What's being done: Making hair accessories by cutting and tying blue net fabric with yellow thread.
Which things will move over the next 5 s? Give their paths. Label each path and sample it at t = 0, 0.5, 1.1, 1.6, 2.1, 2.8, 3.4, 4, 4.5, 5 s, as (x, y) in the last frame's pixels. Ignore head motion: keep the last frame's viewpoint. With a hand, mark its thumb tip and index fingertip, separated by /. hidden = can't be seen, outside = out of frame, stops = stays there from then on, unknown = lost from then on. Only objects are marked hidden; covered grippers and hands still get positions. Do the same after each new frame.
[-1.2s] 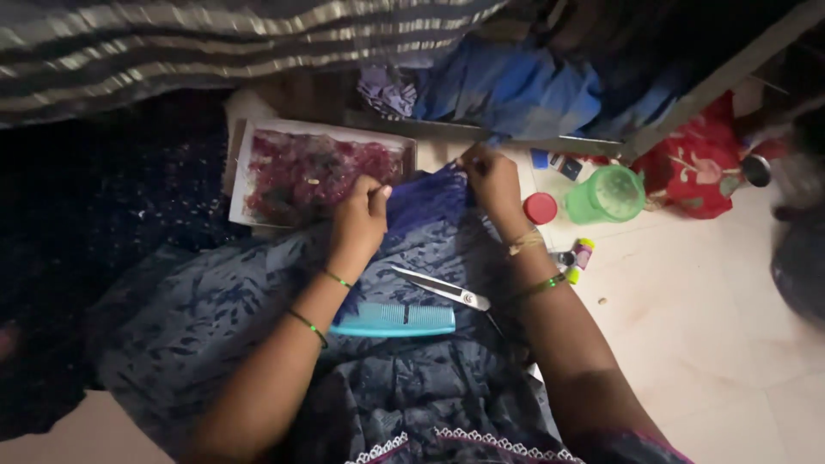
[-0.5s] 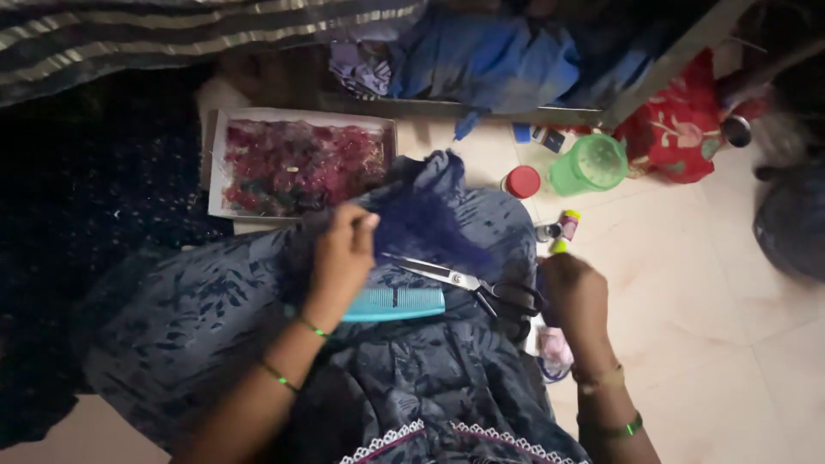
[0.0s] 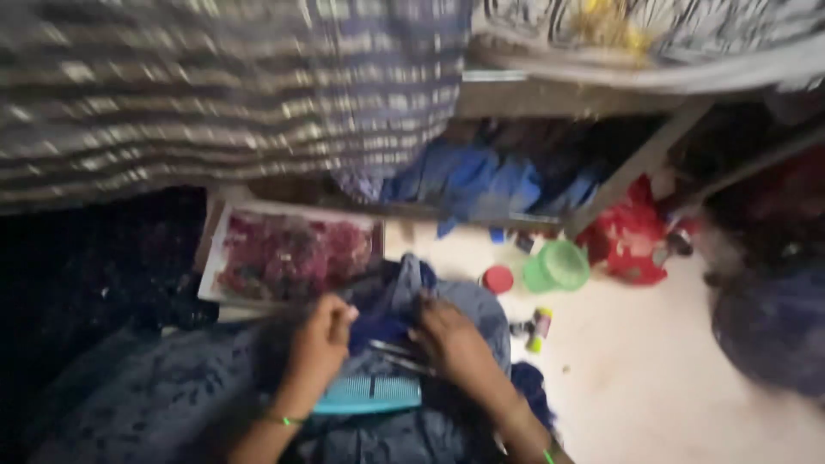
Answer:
dark blue net fabric strip: (380, 322) (402, 395) (355, 326) (365, 269) (348, 280) (409, 296) (406, 297) (384, 283) (416, 272) (391, 265)
black-handled metal scissors: (410, 360) (410, 360) (410, 360) (410, 360) (410, 360) (410, 360) (432, 391) (422, 416) stops
left hand: (355, 306)/(346, 308) (394, 346)/(386, 347) (360, 299)/(343, 281) (305, 264)/(289, 247) (356, 236)/(344, 216) (364, 305)/(348, 299) (362, 308)/(352, 300) (346, 296)/(337, 279) (376, 290)/(376, 274) (367, 278)/(361, 268)
right hand: (414, 335)/(420, 314) (518, 455)/(520, 448) (370, 299)/(365, 276) (483, 290)/(474, 281) (383, 268)/(370, 256) (554, 322)/(553, 312) (458, 380)/(461, 355) (468, 268)/(473, 290) (504, 262)/(503, 268) (448, 251)/(428, 251)

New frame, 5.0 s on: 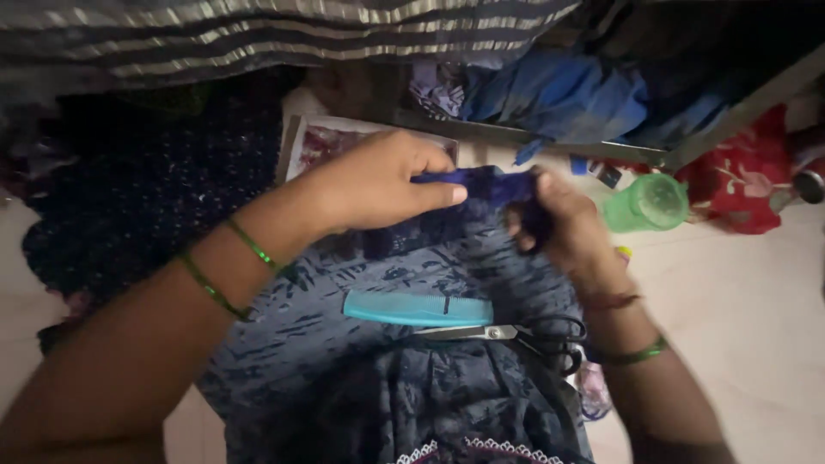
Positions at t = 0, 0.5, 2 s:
dark blue net fabric strip: (480, 191) (440, 160) (502, 203)
left hand: (458, 198)/(449, 190) (378, 111)/(393, 97) (156, 270)/(160, 248)
right hand: (542, 182)/(515, 183) (492, 246)/(519, 219) (627, 182)/(630, 201)

